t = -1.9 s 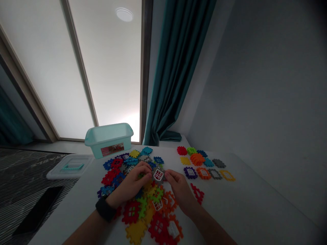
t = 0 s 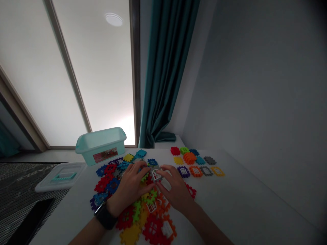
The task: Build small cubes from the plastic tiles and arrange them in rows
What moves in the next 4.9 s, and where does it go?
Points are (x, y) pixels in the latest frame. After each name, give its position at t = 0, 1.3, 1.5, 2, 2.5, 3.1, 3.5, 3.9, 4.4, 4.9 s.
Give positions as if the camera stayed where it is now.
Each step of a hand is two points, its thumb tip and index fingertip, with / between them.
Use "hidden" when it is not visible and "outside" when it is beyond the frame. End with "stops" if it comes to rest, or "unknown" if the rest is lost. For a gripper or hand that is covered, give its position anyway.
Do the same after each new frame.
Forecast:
gray tile with white window: (156, 175) (209, 171) stops
left hand: (152, 182)/(151, 172) (177, 190)/(178, 188) (176, 190)/(178, 190) (177, 191)/(178, 190) (176, 190)/(178, 189) (176, 190)/(178, 189) (175, 190)/(178, 189) (175, 190)/(178, 189) (164, 187)/(166, 188) (158, 195)/(161, 196)
right hand: (160, 182)/(156, 172) (213, 175)/(210, 170) (210, 173)/(207, 169) (208, 175)/(205, 170) (208, 176)/(205, 172) (209, 177)/(206, 173) (210, 177)/(206, 172) (208, 177)/(203, 174) (179, 195)/(173, 191) (175, 207)/(162, 203)

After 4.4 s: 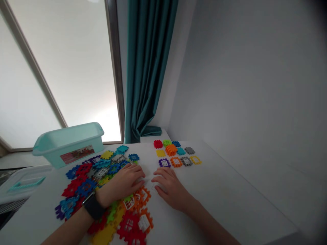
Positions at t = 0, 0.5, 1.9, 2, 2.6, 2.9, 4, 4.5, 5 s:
orange tile with white window: (142, 197) (142, 197) (131, 176) (132, 176) (133, 174) (135, 175) (137, 175) (134, 180) (134, 179)
left hand: (143, 182)/(145, 182) (135, 191)/(139, 191) (126, 185)/(127, 171) (126, 184)/(127, 171) (125, 183)/(129, 168) (127, 184)/(131, 169) (128, 177)/(130, 177) (129, 175)/(128, 183) (128, 175)/(130, 181)
right hand: (158, 187)/(152, 184) (153, 200)/(140, 198) (136, 183)/(129, 175) (138, 184)/(131, 176) (145, 180)/(138, 175) (145, 181)/(138, 174) (145, 178)/(144, 180) (140, 186)/(133, 180) (140, 185)/(134, 183)

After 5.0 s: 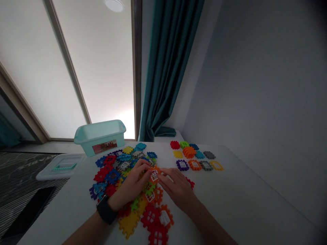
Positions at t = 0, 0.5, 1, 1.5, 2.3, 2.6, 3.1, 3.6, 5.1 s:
left hand: (151, 170)/(153, 176) (152, 173)/(154, 175) (152, 180)/(152, 166) (152, 178)/(154, 165) (153, 176)/(154, 182) (153, 175)/(153, 182) (154, 180)/(155, 172) (154, 178)/(154, 167) (155, 180)/(154, 168)
right hand: (162, 181)/(156, 178) (161, 183)/(156, 181) (164, 180)/(159, 177) (165, 178)/(160, 174) (164, 174)/(162, 180) (164, 174)/(162, 179) (164, 179)/(159, 180) (161, 181)/(158, 173) (162, 179)/(158, 173)

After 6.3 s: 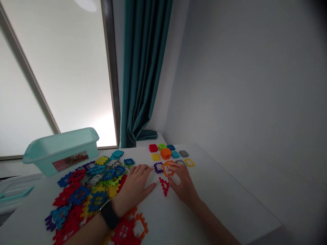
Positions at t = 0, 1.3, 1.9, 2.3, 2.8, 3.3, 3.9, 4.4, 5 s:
red four-pane tile: (123, 231) (123, 231) (123, 231) (123, 231) (123, 231) (123, 231) (123, 231) (123, 232) (133, 201)
red four-pane tile: outside outside outside outside outside outside outside outside (140, 213)
left hand: (154, 184)/(154, 172) (149, 190)/(150, 187) (149, 190)/(150, 187) (149, 190)/(150, 187) (149, 189)/(150, 186) (137, 193)/(140, 189) (129, 198)/(133, 196) (130, 201)/(135, 200) (132, 211)/(137, 197)
right hand: (170, 177)/(168, 170) (173, 168)/(171, 164) (173, 168)/(171, 163) (173, 168)/(170, 165) (173, 170)/(168, 165) (155, 195)/(148, 192) (144, 224)/(133, 224) outside/(124, 240) (142, 211)/(136, 204)

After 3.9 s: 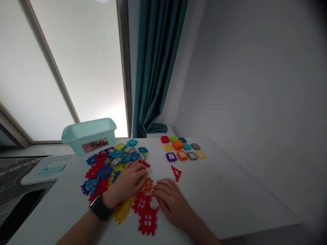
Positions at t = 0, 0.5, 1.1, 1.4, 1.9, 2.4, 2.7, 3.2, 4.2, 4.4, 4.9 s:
red four-pane tile: (142, 204) (141, 203) (148, 182) (148, 183) (149, 185) (147, 173) (145, 168) (142, 163) stops
red four-pane tile: (148, 221) (147, 222) (155, 192) (155, 190) (156, 189) stops
left hand: (146, 178)/(149, 177) (146, 181)/(150, 180) (148, 189)/(152, 179) (146, 191)/(154, 181) (147, 192)/(155, 183) (144, 180)/(151, 167) (144, 174)/(148, 159) (141, 169)/(142, 153) (143, 172)/(143, 158) (143, 172)/(143, 158) (143, 170)/(143, 161)
right hand: (159, 199)/(150, 198) (148, 225)/(143, 208) (157, 191)/(151, 184) (158, 190)/(153, 184) (159, 189)/(153, 185) (160, 186)/(154, 182) (157, 179)/(150, 171) (149, 170)/(144, 164) (153, 172)/(149, 161) (153, 172)/(148, 162) (154, 169)/(150, 168)

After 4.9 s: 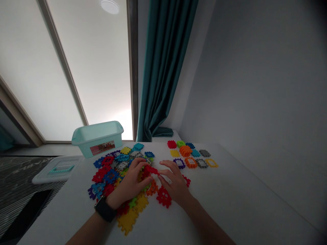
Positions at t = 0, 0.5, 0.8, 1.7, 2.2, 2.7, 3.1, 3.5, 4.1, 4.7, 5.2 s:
red four-pane tile: (152, 170) (156, 177) (155, 171) (155, 170) (151, 174) (151, 172) (151, 172) (156, 171) (157, 172) (154, 173) (151, 171)
left hand: (150, 177)/(151, 167) (151, 184)/(155, 170) (150, 179)/(151, 166) (149, 178)/(149, 170) (150, 183)/(150, 169) (151, 180)/(148, 168) (150, 180)/(149, 168) (149, 176)/(150, 176) (149, 175)/(150, 179) (150, 176)/(149, 178) (146, 179)/(148, 168)
right hand: (162, 176)/(158, 175) (163, 172)/(164, 176) (161, 175)/(159, 167) (163, 172)/(160, 173) (162, 177)/(156, 174) (159, 178)/(155, 175) (159, 178)/(156, 175) (164, 171)/(164, 173) (164, 169)/(164, 173) (162, 175)/(158, 177) (159, 178)/(155, 179)

